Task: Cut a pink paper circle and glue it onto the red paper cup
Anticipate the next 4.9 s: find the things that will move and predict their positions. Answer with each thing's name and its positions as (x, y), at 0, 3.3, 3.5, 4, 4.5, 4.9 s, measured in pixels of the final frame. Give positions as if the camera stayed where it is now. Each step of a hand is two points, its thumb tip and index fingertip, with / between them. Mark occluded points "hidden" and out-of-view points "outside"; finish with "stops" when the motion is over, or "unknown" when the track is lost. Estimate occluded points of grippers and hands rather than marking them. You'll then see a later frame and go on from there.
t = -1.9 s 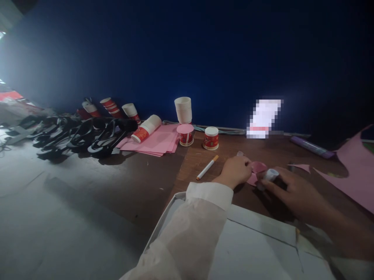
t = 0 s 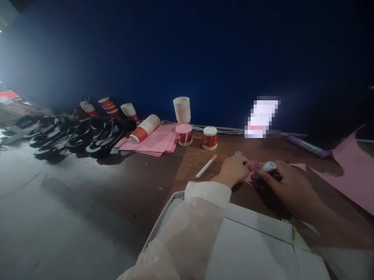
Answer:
white glue pen: (266, 168) (293, 161) (300, 162) (294, 162) (290, 161) (290, 161)
pink paper circle: (252, 170) (262, 176) stops
clear glue pen cap: (238, 153) (263, 162) (266, 162) (272, 159) (272, 156) (272, 156)
left hand: (251, 164)/(250, 169) (258, 163)/(262, 162) (261, 163)/(264, 161) (241, 163)/(237, 160) (246, 164)/(236, 165) (245, 160)/(237, 162)
right hand: (257, 170)/(263, 172) (273, 161)/(273, 165) (275, 160)/(277, 167) (277, 163)/(281, 158) unknown

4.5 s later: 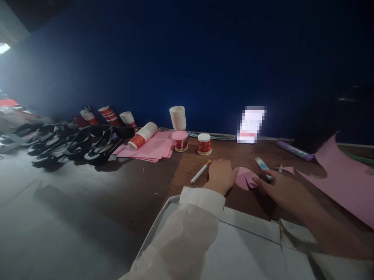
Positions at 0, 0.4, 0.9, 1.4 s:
pink paper circle: (246, 178) (247, 178) (265, 155) (256, 158)
left hand: (239, 168)/(229, 169) (237, 164)/(230, 167) (242, 149)/(244, 158) (245, 163)/(243, 164)

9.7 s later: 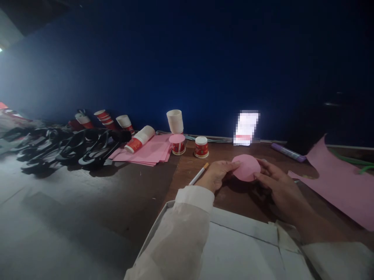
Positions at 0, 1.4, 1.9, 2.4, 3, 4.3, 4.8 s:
white glue pen: hidden hidden (274, 159) (273, 161) (276, 163) (293, 164) (293, 164)
pink paper circle: (246, 167) (245, 160) stops
short red cup with white top: (201, 147) (202, 145) (206, 141) (234, 161) (244, 171) (248, 173) (248, 173)
clear glue pen cap: hidden hidden (268, 152) (267, 152) (258, 162) hidden hidden
left hand: (243, 161)/(236, 166) (207, 149)/(192, 139) (209, 146)/(199, 138) (241, 165)/(226, 152) (251, 181)/(239, 161) (261, 183)/(254, 184) (217, 167)/(215, 169)

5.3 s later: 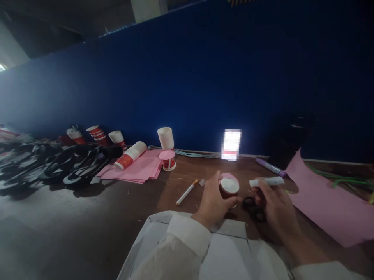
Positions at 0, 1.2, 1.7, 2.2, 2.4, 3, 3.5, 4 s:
white glue pen: (267, 182) (257, 184) (257, 184) (259, 183) (256, 181) (259, 181) (251, 188) (247, 188)
short red cup with white top: (229, 191) hidden (230, 191) (231, 192) (231, 191) (233, 194) (228, 198) (228, 199)
right hand: (256, 180)/(253, 190) (247, 184)/(247, 186) (247, 183)/(248, 187) (247, 182)/(247, 183) (247, 181)/(247, 184) (251, 181)/(253, 187) (241, 191)/(238, 187) (256, 184)/(250, 175)

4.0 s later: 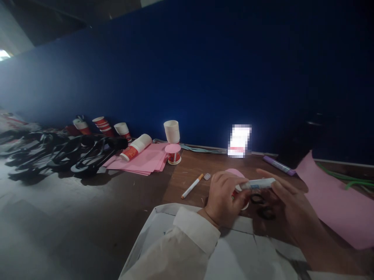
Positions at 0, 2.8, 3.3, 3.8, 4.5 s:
white glue pen: (257, 184) (273, 186) (272, 188) (272, 185) (269, 182)
left hand: (250, 190)/(249, 182) (260, 200)/(247, 175) (251, 202)/(242, 184) unknown
right hand: (268, 181)/(260, 171) (260, 183)/(257, 182) (256, 185)/(255, 186) (258, 181)/(256, 184) (255, 180)/(255, 182)

